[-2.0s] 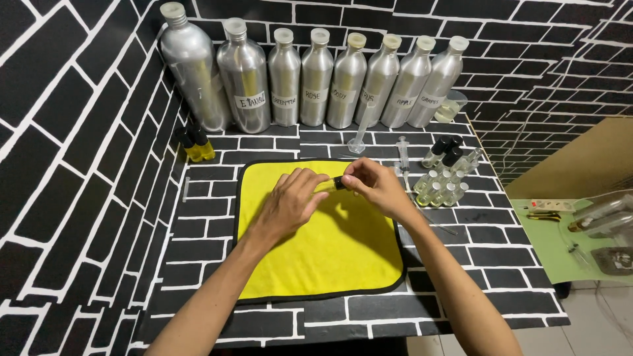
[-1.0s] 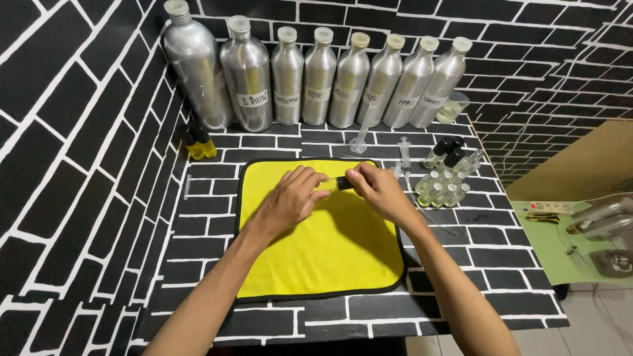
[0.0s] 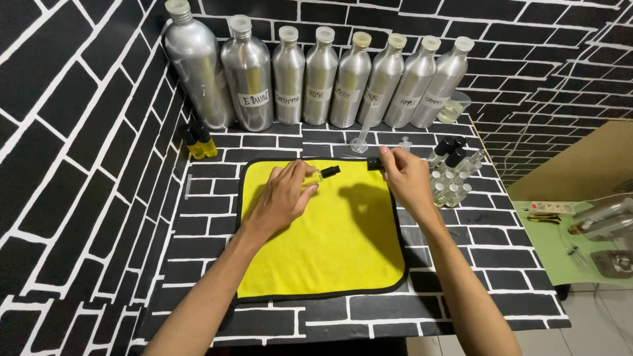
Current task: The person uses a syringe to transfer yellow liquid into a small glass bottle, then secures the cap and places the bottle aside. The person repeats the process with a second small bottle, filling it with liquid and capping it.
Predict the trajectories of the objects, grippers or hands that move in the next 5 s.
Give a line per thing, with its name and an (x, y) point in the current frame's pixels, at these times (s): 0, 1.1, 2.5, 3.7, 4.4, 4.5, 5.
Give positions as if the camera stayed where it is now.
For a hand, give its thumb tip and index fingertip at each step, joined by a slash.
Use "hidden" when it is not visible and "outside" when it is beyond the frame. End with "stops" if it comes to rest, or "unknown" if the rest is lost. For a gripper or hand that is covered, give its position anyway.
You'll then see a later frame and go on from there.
small glass bottle: (311, 179) (311, 189) (309, 187) (309, 185) (325, 189) (324, 188) (320, 185)
black bottle cap: (375, 164) (387, 166) (390, 163) stops
black spray nozzle: (330, 171) (328, 179) (322, 176) (320, 173) (340, 188) (339, 186) (339, 182)
left hand: (317, 189)/(312, 177) (321, 198)/(317, 180) (320, 196)/(313, 178) (318, 195)/(311, 178) (329, 200)/(330, 183) (328, 198)/(330, 182) (325, 196)/(326, 177)
right hand: (381, 151)/(379, 171) (391, 181)/(394, 178) (405, 181)/(400, 179) (400, 183)/(407, 178) (340, 177)/(350, 206) (339, 178)/(348, 203) (343, 175)/(341, 183)

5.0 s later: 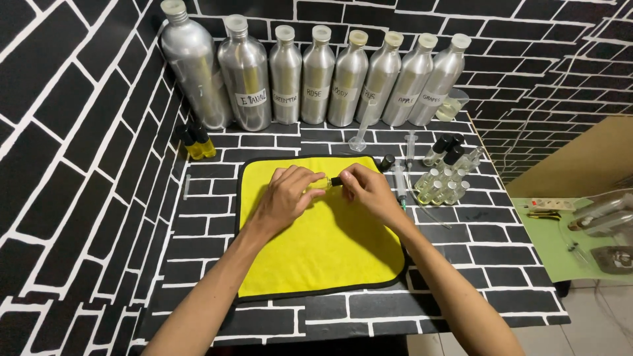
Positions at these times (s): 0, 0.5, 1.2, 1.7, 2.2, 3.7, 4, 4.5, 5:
small glass bottle: (318, 184) (318, 183) (310, 181) (310, 180) (322, 185) (357, 169) stops
black spray nozzle: (337, 181) (346, 179) (393, 172) (391, 175) stops
clear syringe with long needle: (400, 181) (400, 181) (400, 181) (400, 181) (400, 181) hidden hidden (374, 171) (339, 188)
left hand: (324, 195)/(324, 177) (324, 194)/(324, 177) (318, 189)/(311, 174) (316, 188)/(309, 174) (330, 195)/(322, 180) (320, 205)/(317, 187) (314, 200)/(310, 184) (321, 184)/(320, 164) (327, 193)/(328, 184)
right hand: (341, 174)/(339, 182) (347, 182)/(346, 175) (394, 177)/(399, 175) (389, 183)/(395, 180) (327, 201)/(326, 178) (405, 186)/(405, 177) (403, 182)/(409, 149) (373, 175)/(390, 162) (349, 199)/(360, 189)

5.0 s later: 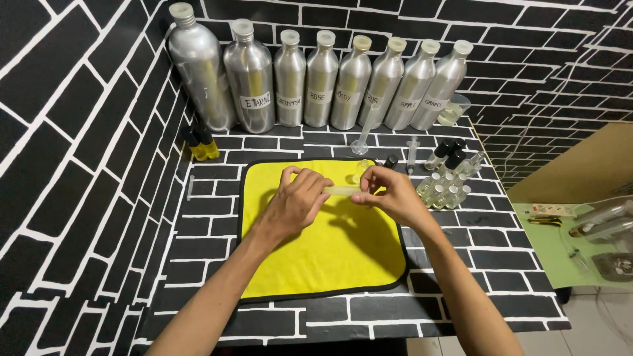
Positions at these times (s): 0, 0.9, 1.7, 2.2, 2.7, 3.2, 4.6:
clear syringe with long needle: (341, 191) (349, 209) (347, 206) (352, 209) (353, 211) (348, 207) (346, 209)
left hand: (329, 196)/(330, 187) (349, 220)/(341, 211) (348, 213)/(342, 208) (355, 215)/(345, 211) (357, 220)/(348, 216) (350, 214)/(340, 208) (341, 218)/(335, 205)
right hand: (351, 202)/(362, 192) (364, 228)/(377, 222) (369, 222)/(377, 216) (367, 223)/(374, 219) (357, 221)/(363, 218) (383, 226)/(390, 224) (382, 231)/(354, 209)

